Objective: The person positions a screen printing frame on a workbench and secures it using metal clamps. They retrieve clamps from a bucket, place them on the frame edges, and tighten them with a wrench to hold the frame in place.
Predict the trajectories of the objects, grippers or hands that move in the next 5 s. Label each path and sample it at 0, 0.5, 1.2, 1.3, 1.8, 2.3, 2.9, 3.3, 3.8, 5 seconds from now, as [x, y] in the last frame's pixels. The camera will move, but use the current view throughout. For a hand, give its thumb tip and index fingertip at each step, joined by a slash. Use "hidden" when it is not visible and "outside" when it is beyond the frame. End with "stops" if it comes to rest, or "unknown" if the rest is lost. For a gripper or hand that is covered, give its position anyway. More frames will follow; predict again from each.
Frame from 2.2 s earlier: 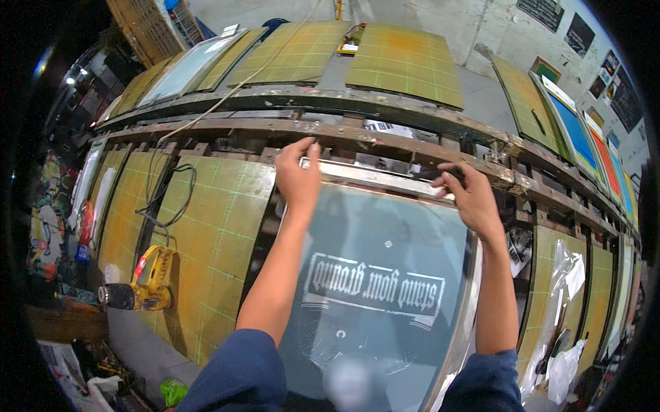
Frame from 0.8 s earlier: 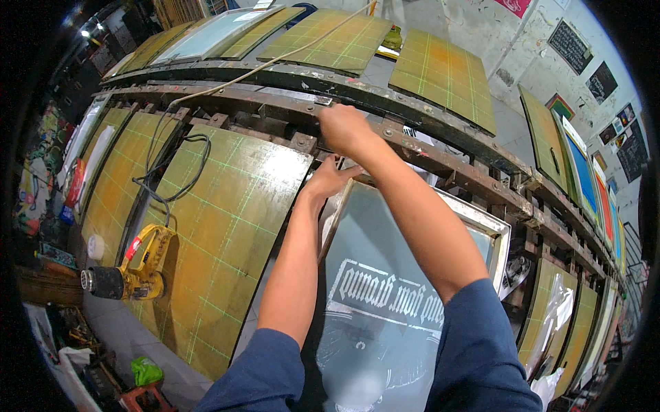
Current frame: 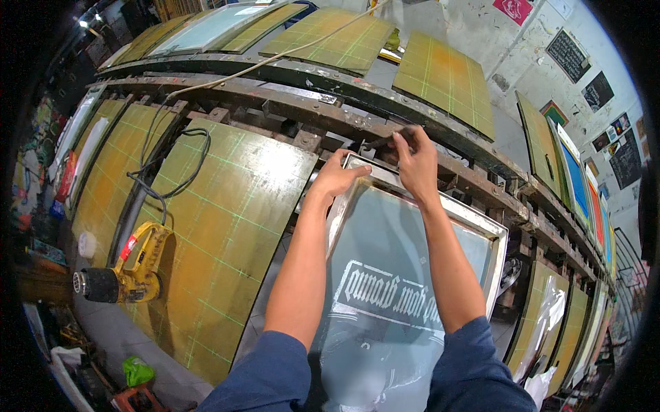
small metal wrench: [388, 141] [388, 155] [389, 155] [389, 155] [389, 155] [368, 133] [366, 138] [344, 115] [316, 88] [353, 131]
left hand: [370, 171]/[351, 156] [365, 170]/[353, 159] [362, 167]/[348, 152] [354, 165]/[335, 150] [369, 170]/[353, 158] [367, 170]/[351, 157] [367, 170]/[350, 156] [336, 165]/[330, 152] [361, 169]/[350, 154] [365, 172]/[347, 156]
right hand: [397, 135]/[397, 133] [390, 157]/[391, 153] [313, 151]/[315, 148] [299, 141]/[301, 137] [397, 150]/[395, 147] [370, 133]/[372, 128] [367, 138]/[372, 134] [312, 134]/[312, 130] [327, 108]/[326, 104] [358, 134]/[360, 130]

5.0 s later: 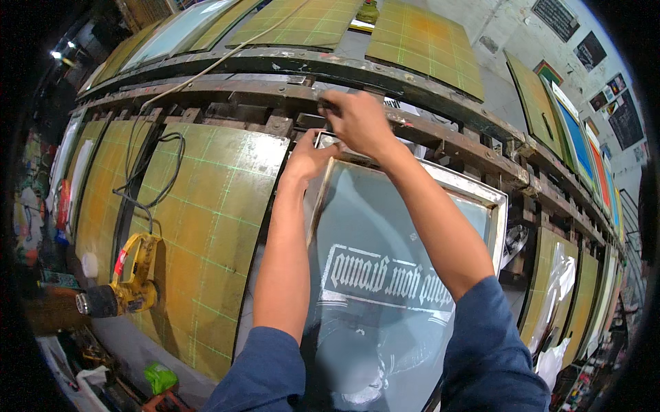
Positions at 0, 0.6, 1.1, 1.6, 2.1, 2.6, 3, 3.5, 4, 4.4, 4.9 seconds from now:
small metal wrench: [324, 107] [279, 70] [492, 230] [414, 142] [358, 124] [303, 104] [434, 220] [520, 328] [462, 372] [465, 368] [479, 352]
left hand: [345, 148]/[327, 134] [341, 143]/[326, 128] [329, 122]/[328, 127] [333, 119]/[335, 121] [335, 119]/[337, 122] [311, 118]/[310, 115] [317, 119]/[319, 118] [283, 235]/[273, 215] [265, 369]/[260, 357] [267, 368]/[260, 357] [269, 329]/[256, 310]
right hand: [329, 109]/[331, 105] [290, 94]/[290, 86] [513, 229]/[508, 227] [416, 143]/[412, 139] [363, 123]/[361, 118] [312, 115]/[310, 108] [309, 105]/[309, 92] [537, 320]/[544, 310] [446, 367]/[455, 366] [448, 364]/[454, 365] [472, 341]/[471, 351]

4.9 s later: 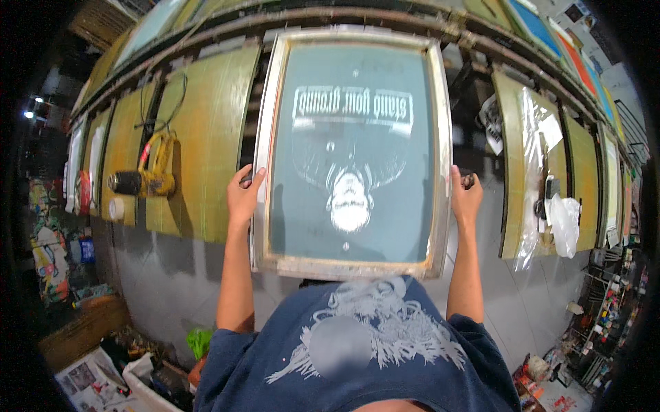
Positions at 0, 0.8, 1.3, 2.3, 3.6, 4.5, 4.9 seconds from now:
aluminium screen printing frame with blue-grey mesh: [352, 146] [351, 143] [355, 138] [356, 133] [350, 130] stops
small metal wrench: [467, 181] hidden hidden hidden hidden [267, 265] [197, 304]
left hand: [262, 169]/[253, 166] [286, 31]/[282, 39] [288, 29]/[281, 45] [288, 25]/[284, 40] [291, 24]/[280, 42] [264, 278]/[260, 269] outside
right hand: [454, 168]/[460, 185] [428, 42]/[435, 51] [433, 45]/[440, 57] [435, 41]/[442, 52] [439, 50]/[450, 51] [293, 244]/[290, 230] [202, 287]/[203, 280]

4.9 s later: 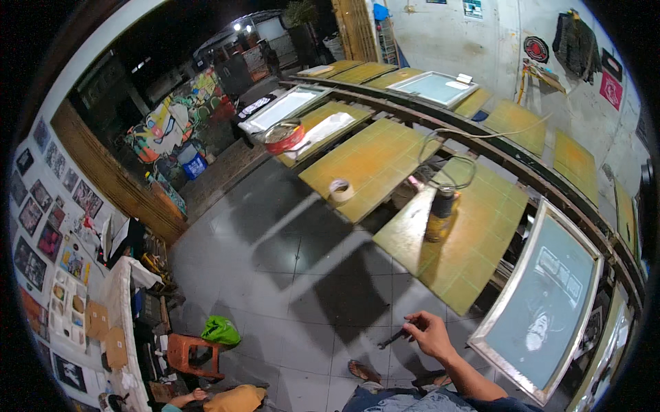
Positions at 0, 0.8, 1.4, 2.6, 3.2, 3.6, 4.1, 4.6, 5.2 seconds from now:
small metal wrench: [396, 336] [336, 187] [369, 174] [347, 163] stops
slotted metal clamp plate: hidden hidden hidden [272, 129] [271, 128] [273, 120] [276, 125] [284, 122] hidden
left hand: outside [168, 237]/[178, 244] [175, 173]/[182, 176] [261, 129]/[265, 129] [271, 129]/[276, 132] [276, 113]/[279, 124] [282, 117]/[282, 127] [286, 124]/[292, 120] [276, 128]/[283, 129]
right hand: [407, 326]/[408, 321] [351, 192]/[357, 192] [382, 181]/[389, 178] [299, 131]/[301, 132] [283, 129]/[284, 132] [283, 146]/[288, 145] [288, 145]/[291, 144] [284, 133]/[286, 135] [278, 125]/[280, 125]

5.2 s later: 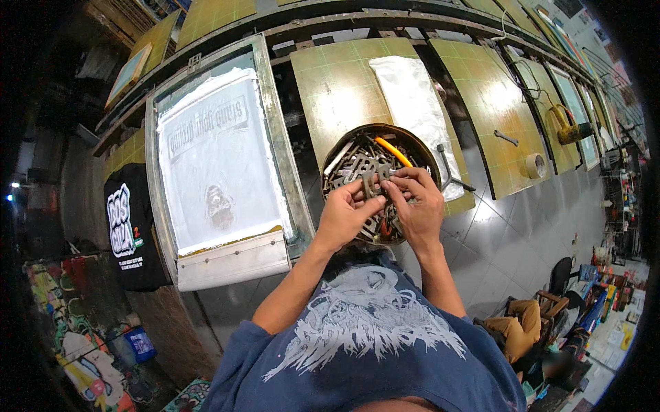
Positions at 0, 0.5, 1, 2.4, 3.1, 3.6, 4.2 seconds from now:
slotted metal clamp with bolt: [374, 185] [375, 189] [377, 183] [415, 176] [408, 173] [455, 188] [502, 258]
left hand: [378, 197]/[380, 182] [375, 190]/[378, 193] [366, 183]/[377, 193] [376, 180]/[363, 182] [408, 182]/[404, 173] [442, 204]/[446, 197] [495, 268]/[495, 251]
right hand: [389, 186]/[392, 181] [388, 194]/[391, 183] [386, 195]/[388, 175] [426, 165]/[420, 152] [426, 173]/[431, 161] [458, 215]/[462, 211] [496, 281]/[499, 274]

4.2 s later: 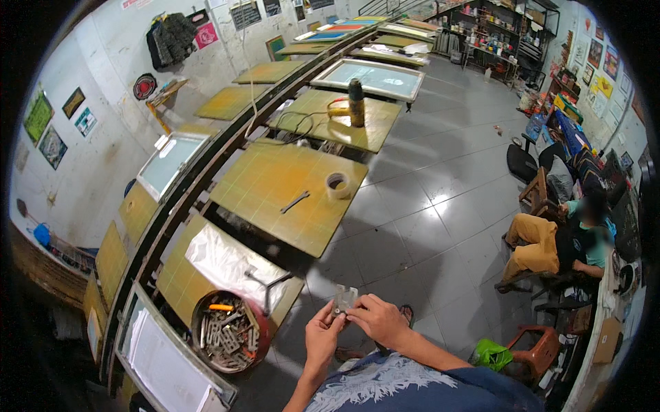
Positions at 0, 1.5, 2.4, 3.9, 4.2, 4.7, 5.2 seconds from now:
slotted metal clamp with bolt: [343, 300] [481, 137] [439, 96] [414, 73] [415, 72] [415, 73] [415, 80]
left hand: [345, 313]/[339, 298] [480, 142]/[478, 142] [440, 96]/[436, 98] [415, 74]/[403, 75] [417, 76]/[405, 75] [417, 75]/[405, 75] [415, 81]/[403, 81]
right hand: [352, 322]/[352, 313] [485, 140]/[484, 134] [443, 83]/[441, 81] [417, 72]/[413, 70] [418, 70]/[414, 68] [418, 71]/[414, 69] [417, 78]/[412, 76]

